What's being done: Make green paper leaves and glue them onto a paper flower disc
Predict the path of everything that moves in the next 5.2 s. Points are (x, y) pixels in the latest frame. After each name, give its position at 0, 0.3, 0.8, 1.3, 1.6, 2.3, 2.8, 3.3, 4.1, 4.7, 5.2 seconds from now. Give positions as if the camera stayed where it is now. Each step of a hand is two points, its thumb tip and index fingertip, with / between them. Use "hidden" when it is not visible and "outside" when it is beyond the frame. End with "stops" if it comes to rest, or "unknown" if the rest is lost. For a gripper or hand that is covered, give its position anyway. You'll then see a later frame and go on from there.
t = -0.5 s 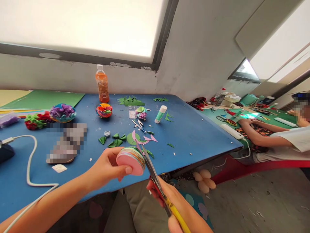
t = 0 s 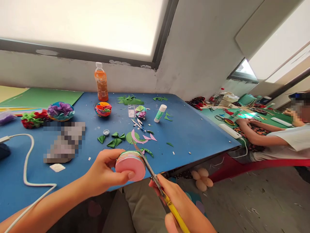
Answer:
stack of paper discs with pink top: (130, 166) (131, 168) (133, 176) (133, 171) (132, 172) (131, 163) (131, 168) (132, 165) (129, 165) (131, 168) (130, 163)
left hand: (133, 172)/(128, 172) (133, 174)/(126, 175) (134, 183)/(128, 181) (131, 178)/(131, 175) (132, 177)/(130, 175) (133, 169)/(131, 164) (129, 173)/(128, 174) (134, 170)/(134, 166) (133, 167)/(132, 165) (135, 171)/(129, 171) (134, 168)/(134, 161)

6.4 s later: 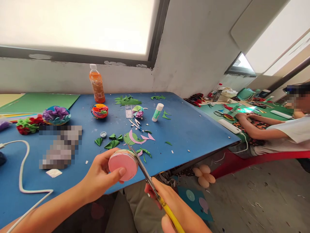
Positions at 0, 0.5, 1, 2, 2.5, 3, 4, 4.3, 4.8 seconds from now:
scissors with red and yellow handles: (160, 197) (159, 197) (161, 197) (160, 198) (159, 196) (161, 190) (159, 193) (161, 196) (160, 191)
left hand: (129, 168)/(130, 163) (129, 174)/(129, 164) (127, 175)/(130, 160) (128, 171)/(133, 167) (130, 173)/(129, 176) (132, 172)/(134, 166) (128, 168)/(130, 167) (128, 171)/(124, 173) (130, 173)/(128, 171)

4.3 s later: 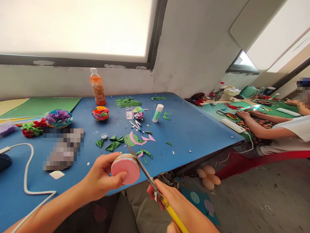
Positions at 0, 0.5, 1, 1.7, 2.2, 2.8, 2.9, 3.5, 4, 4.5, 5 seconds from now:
stack of paper discs with pink top: (125, 170) (127, 170) (129, 156) (121, 158) (121, 159) (121, 158) (122, 154) stops
scissors with red and yellow handles: (161, 197) (161, 192) (165, 144) (163, 142) (160, 141) stops
small translucent white cap: (104, 136) (104, 136) (104, 136) (104, 136) (104, 136) (104, 136) (104, 136) (104, 136) (105, 136) (101, 130) (108, 134)
left hand: (128, 172)/(124, 174) (129, 174)/(128, 172) (122, 158)/(134, 154) (125, 160)/(125, 158) (122, 160)/(128, 157) (121, 163)/(129, 156) (125, 159)/(129, 153) (106, 137)/(103, 133) (106, 137)/(105, 135) (104, 131)/(102, 127) (110, 137)/(109, 131)
right hand: (150, 212)/(153, 199) (156, 200)/(158, 197) (169, 151)/(169, 148) (165, 146)/(165, 148) (156, 154)/(156, 154) (148, 137)/(150, 138) (144, 133)/(144, 134) (146, 127)/(147, 130) (137, 127)/(136, 128) (142, 135)/(142, 137) (130, 139)/(131, 142)

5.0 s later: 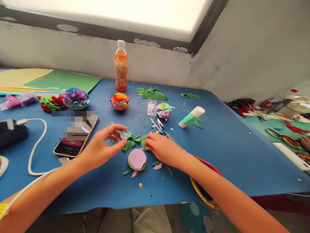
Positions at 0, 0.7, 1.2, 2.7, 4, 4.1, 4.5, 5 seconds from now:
small translucent white cap: (124, 135) (136, 154) (137, 157) (125, 151) stops
small metal paper clip: hidden hidden hidden hidden (152, 155) (152, 156) (149, 162) (148, 163)
left hand: (126, 140)/(126, 130) (136, 161)/(142, 151) (139, 163)/(142, 161) (137, 167)/(144, 165) (136, 170)/(146, 165) (135, 171)/(146, 165) (142, 166)/(143, 164) (142, 165)/(145, 165)
right hand: (148, 144)/(148, 148) (149, 151)/(145, 150) (146, 159)/(146, 160) (147, 162)/(149, 166) (157, 153)/(158, 157) (156, 153)/(158, 158) (155, 159)/(157, 164) (154, 159)/(157, 165)

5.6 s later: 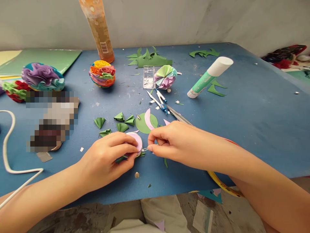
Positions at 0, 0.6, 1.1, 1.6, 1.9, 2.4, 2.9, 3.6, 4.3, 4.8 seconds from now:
small metal paper clip: (145, 150) (144, 149) (144, 149) (148, 145) (150, 143) hidden hidden hidden hidden (140, 159)
left hand: (134, 152)/(139, 152) (133, 157)/(141, 152) (136, 164)/(139, 157) (133, 164)/(142, 151) (133, 155)/(137, 151) (135, 152)/(139, 153) (134, 154)/(138, 156) (130, 157)/(137, 154) (131, 159)/(131, 148) (129, 159)/(128, 149)
right hand: (154, 145)/(160, 153) (149, 145)/(155, 155) (160, 140)/(163, 150) unknown

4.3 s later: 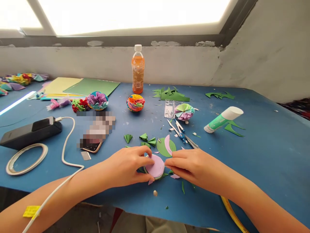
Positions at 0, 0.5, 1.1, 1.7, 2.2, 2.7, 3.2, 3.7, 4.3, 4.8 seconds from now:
small metal paper clip: hidden (160, 180) (156, 179) (157, 180) (157, 182) (169, 174) (168, 171) (163, 167) (161, 167) (162, 165)
left hand: (152, 177)/(152, 167) (151, 176)/(150, 168) (152, 172)/(152, 167) (149, 180)/(146, 182) (148, 184)/(142, 185) (149, 177)/(151, 174) (154, 181)/(155, 165) (149, 170)/(153, 164) (149, 170)/(155, 166) (148, 170)/(156, 166)
right hand: (170, 164)/(169, 169) (169, 175)/(168, 182) (165, 177)/(167, 185) (162, 182)/(165, 192) (171, 190)/(171, 205) (179, 175)/(185, 185) (178, 172)/(183, 179) (174, 166)/(179, 173) stops

